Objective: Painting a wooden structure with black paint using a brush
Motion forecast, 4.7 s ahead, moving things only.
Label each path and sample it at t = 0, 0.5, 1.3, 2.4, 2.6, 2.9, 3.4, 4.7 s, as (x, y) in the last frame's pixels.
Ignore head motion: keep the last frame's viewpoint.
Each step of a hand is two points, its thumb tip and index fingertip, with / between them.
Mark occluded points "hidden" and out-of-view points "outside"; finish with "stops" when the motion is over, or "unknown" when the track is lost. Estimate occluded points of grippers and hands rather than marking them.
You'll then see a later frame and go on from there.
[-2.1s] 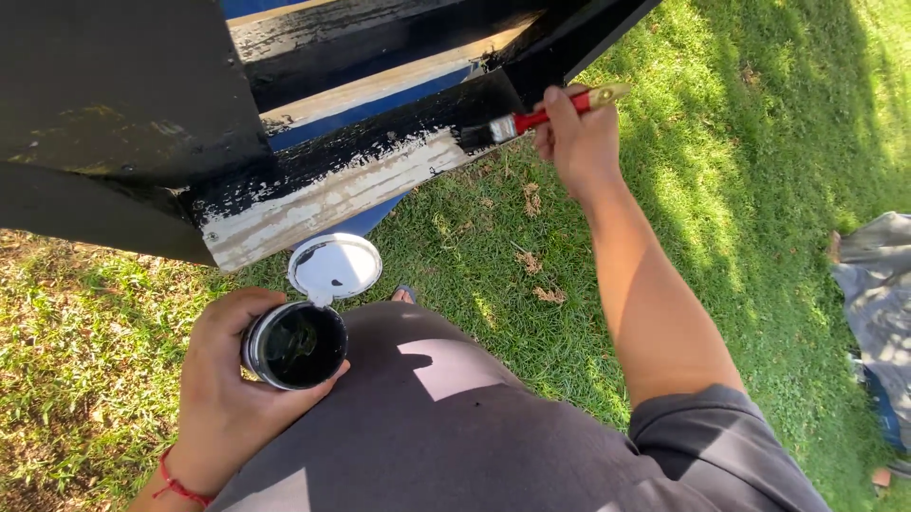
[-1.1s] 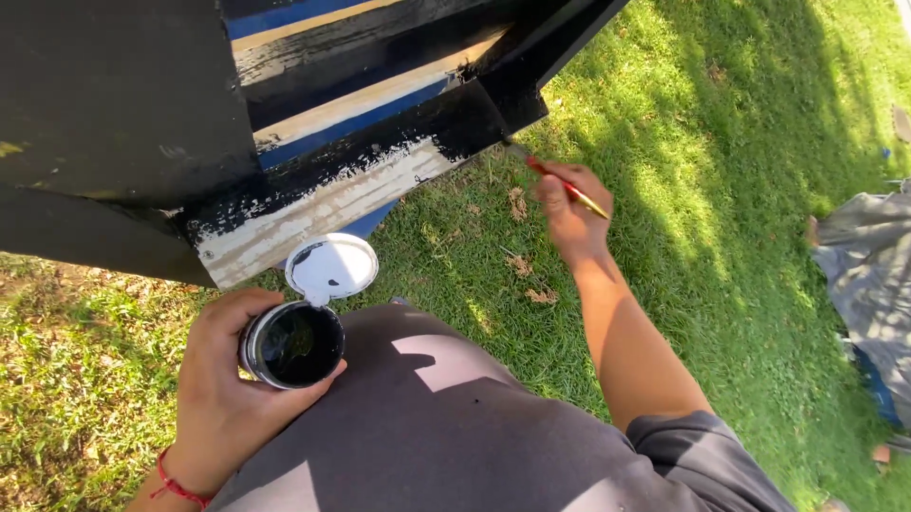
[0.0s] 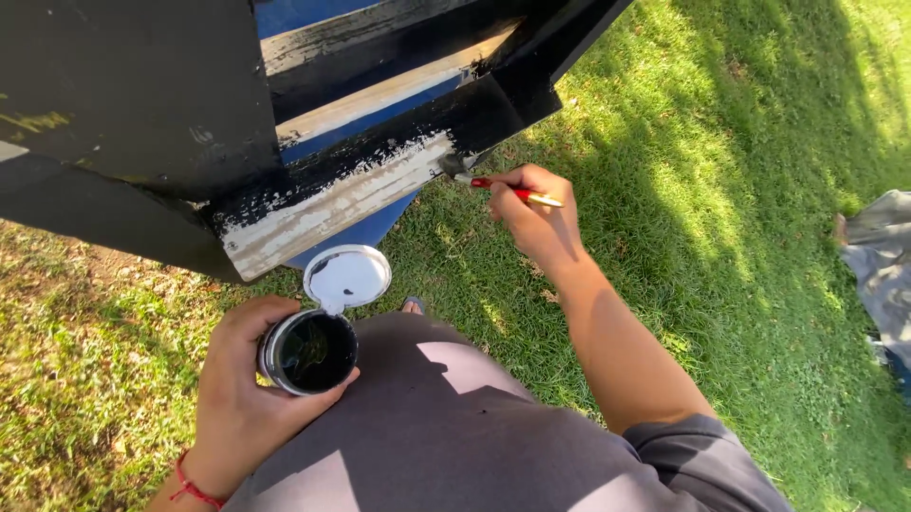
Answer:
paintbrush with red and gold handle: (492, 185) (475, 153) (471, 97) (408, 342) (399, 318) (405, 296) (433, 312) (436, 152)
black paint jar with white hinged lid: (310, 351) (290, 367) (277, 379) (323, 294) (325, 279) (329, 272) (351, 279) (220, 392)
left hand: (349, 379)/(294, 312) (330, 395)/(278, 327) (319, 410)/(265, 342) (357, 308)/(300, 243) (365, 294)/(294, 228) (372, 313)/(288, 225) (379, 357)/(339, 219) (273, 428)/(200, 346)
right hand: (499, 186)/(495, 191) (485, 143)/(476, 152) (448, 107)/(458, 131) (402, 372)/(397, 365) (394, 338)/(388, 334) (402, 325)/(395, 316) (436, 345)/(435, 340) (445, 138)/(438, 142)

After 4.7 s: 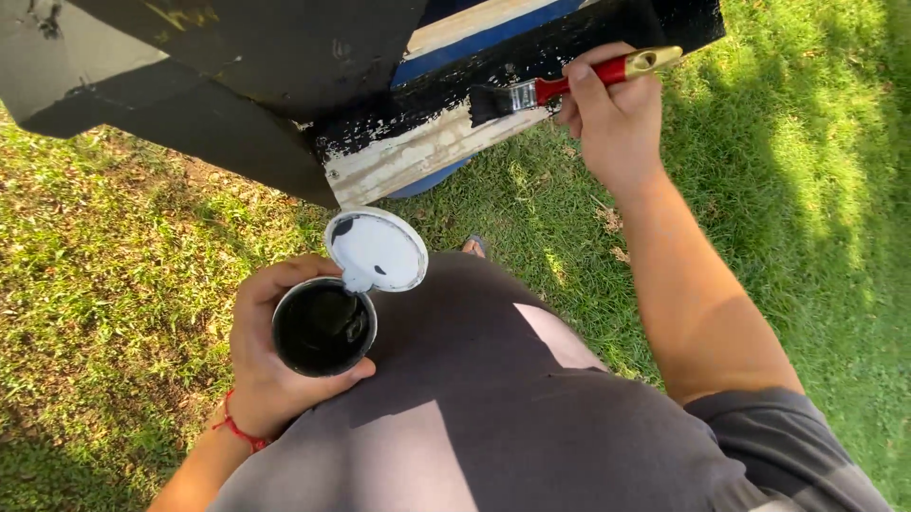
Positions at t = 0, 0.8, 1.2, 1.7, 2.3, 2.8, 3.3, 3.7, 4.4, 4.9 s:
paintbrush with red and gold handle: (565, 84) (554, 60) (515, 78) outside (599, 74) (565, 105) (647, 55) (644, 88) (620, 131) (687, 114)
black paint jar with white hinged lid: (325, 327) (270, 344) (251, 348) (213, 356) (210, 343) (211, 342) (196, 348) (195, 348) stops
left hand: (371, 368)/(308, 279) (303, 398)/(266, 297) (285, 403)/(258, 294) (256, 404)/(222, 300) (246, 397)/(216, 290) (247, 398)/(223, 290) (234, 400)/(210, 297) (232, 404)/(208, 296) stops
right hand: (581, 67)/(571, 72) (566, 38)/(559, 49) (534, 44)/(520, 63) outside (624, 49)/(598, 68) (583, 87)/(558, 98) (645, 60)/(639, 56) (670, 73)/(647, 82) (631, 128)/(625, 129) (690, 117)/(695, 107)

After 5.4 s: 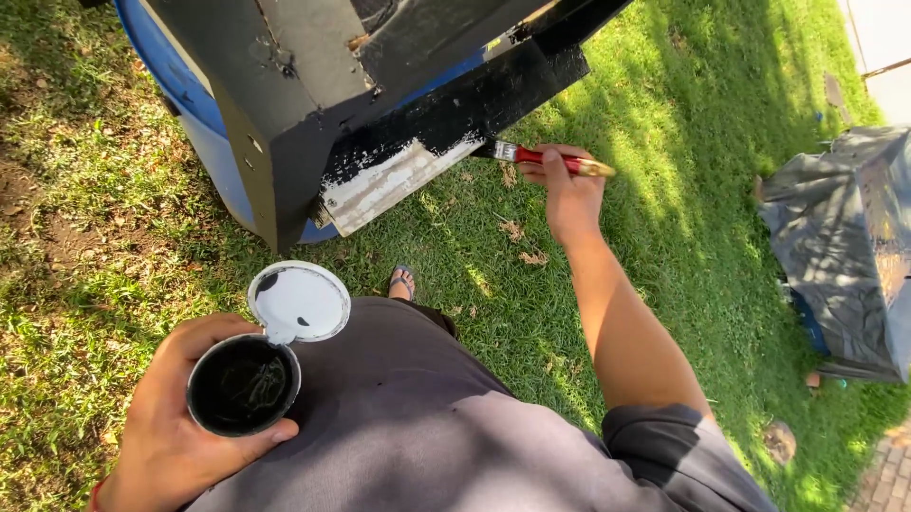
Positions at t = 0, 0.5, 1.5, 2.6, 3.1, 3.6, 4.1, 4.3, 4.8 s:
paintbrush with red and gold handle: (534, 156) (521, 155) (522, 117) (659, 182) (704, 234) (732, 237) (725, 243) (679, 262) (655, 204)
black paint jar with white hinged lid: (243, 384) (234, 384) (247, 397) (464, 305) (620, 237) (651, 260) (636, 276) (619, 270) (510, 262)
left hand: (290, 426)/(248, 331) (281, 430)/(243, 334) (295, 441)/(256, 343) (501, 319)/(445, 268) (623, 241)/(616, 205) (652, 256)/(646, 236) (625, 263)/(626, 254) (613, 263)/(605, 247) (520, 258)/(493, 229)
right hand: (552, 150)/(546, 147) (525, 166)/(518, 155) (520, 115)/(505, 127) (674, 193)/(668, 183) (723, 251)/(721, 226) (735, 257)/(724, 238) (742, 260)/(727, 234) (676, 285)/(677, 263) (704, 177)/(670, 192)

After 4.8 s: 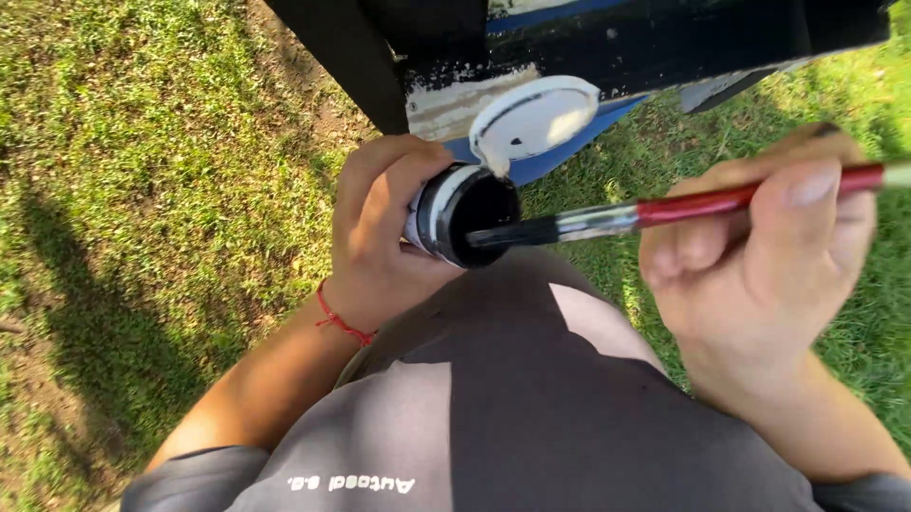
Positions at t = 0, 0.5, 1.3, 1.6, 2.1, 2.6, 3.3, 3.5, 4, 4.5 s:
paintbrush with red and gold handle: (690, 206) (659, 98) (471, 64) (571, 38) (563, 72) (468, 133) (446, 121) (448, 116) (457, 96) (499, 85)
black paint jar with white hinged lid: (464, 215) (375, 230) (264, 243) (245, 228) (216, 209) (190, 192) (179, 186) (180, 188) (174, 187) (171, 186)
left hand: (492, 220)/(445, 158) (419, 255)/(361, 193) (314, 268)/(246, 204) (291, 260)/(232, 190) (256, 245)/(207, 166) (229, 232)/(190, 151) (218, 227)/(179, 143) (220, 228)/(182, 146) (212, 227)/(175, 142) (210, 228)/(172, 143)
right hand: (797, 179)/(742, 201) (699, 99)/(689, 94) (489, 59)/(482, 54) (573, 39)/(572, 39) (560, 66)/(560, 84) (484, 129)/(474, 133) (458, 131)/(451, 130) (459, 113)/(456, 113) (462, 110)/(454, 104) (505, 93)/(496, 86)

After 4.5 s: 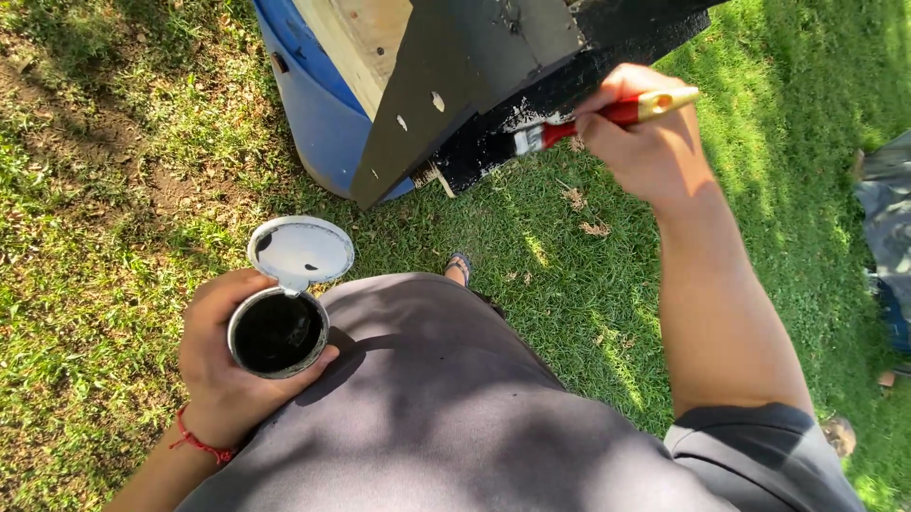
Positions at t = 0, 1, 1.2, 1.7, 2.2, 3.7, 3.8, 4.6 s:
paintbrush with red and gold handle: (572, 128) (570, 143) (547, 185) (590, 154) (605, 141) (714, 133) (770, 163) (717, 306)
black paint jar with white hinged lid: (278, 331) (280, 333) (281, 334) (291, 334) (294, 332) (531, 289) (541, 281) (605, 279)
left hand: (333, 353)/(261, 285) (333, 355)/(261, 287) (334, 356)/(263, 288) (342, 360)/(277, 290) (345, 356)/(278, 291) (562, 295)/(517, 260) (568, 285)/(527, 253) (621, 287)/(598, 251)
right hand: (577, 133)/(574, 130) (576, 153)/(573, 155) (547, 193)/(543, 188) (592, 167)/(588, 169) (617, 137)/(620, 136) (709, 134)/(739, 125) (773, 171)/(785, 164) (736, 322)/(723, 323)

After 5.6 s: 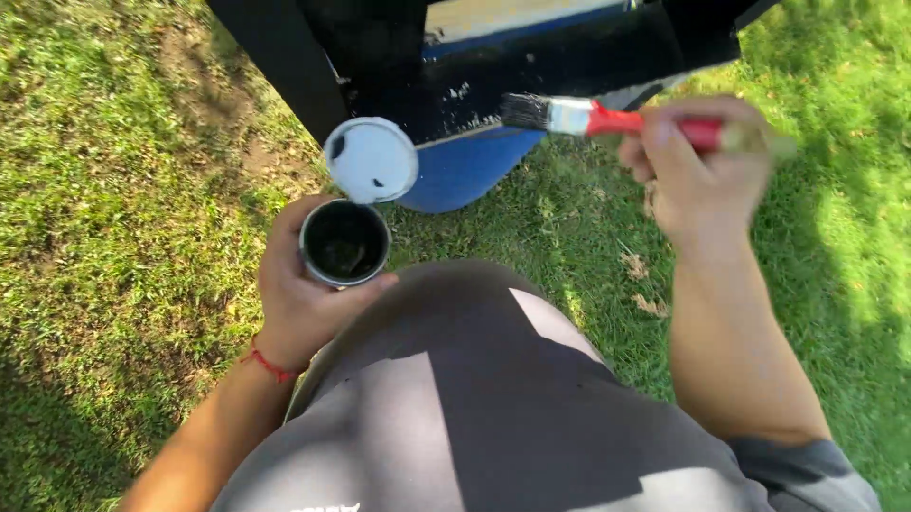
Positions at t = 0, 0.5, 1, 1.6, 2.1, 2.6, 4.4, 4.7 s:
paintbrush with red and gold handle: (626, 122) (544, 93) (547, 138) (573, 139) (519, 163) (569, 149) (531, 157) (489, 175)
black paint jar with white hinged lid: (344, 242) (326, 255) (330, 242) (327, 217) (322, 209) (318, 211) hidden (323, 213)
left hand: (391, 275)/(332, 205) (371, 284)/(313, 220) (380, 278)/(322, 208) (359, 259)/(332, 185) (351, 249)/(332, 178) (348, 254)/(327, 179) unknown
right hand: (645, 112)/(645, 117) (547, 75)/(548, 87) (544, 125)/(553, 137) (571, 131)/(569, 167) (521, 149)/(527, 181) (566, 140)/(563, 175) (522, 150)/(513, 176) (485, 161)/(492, 196)

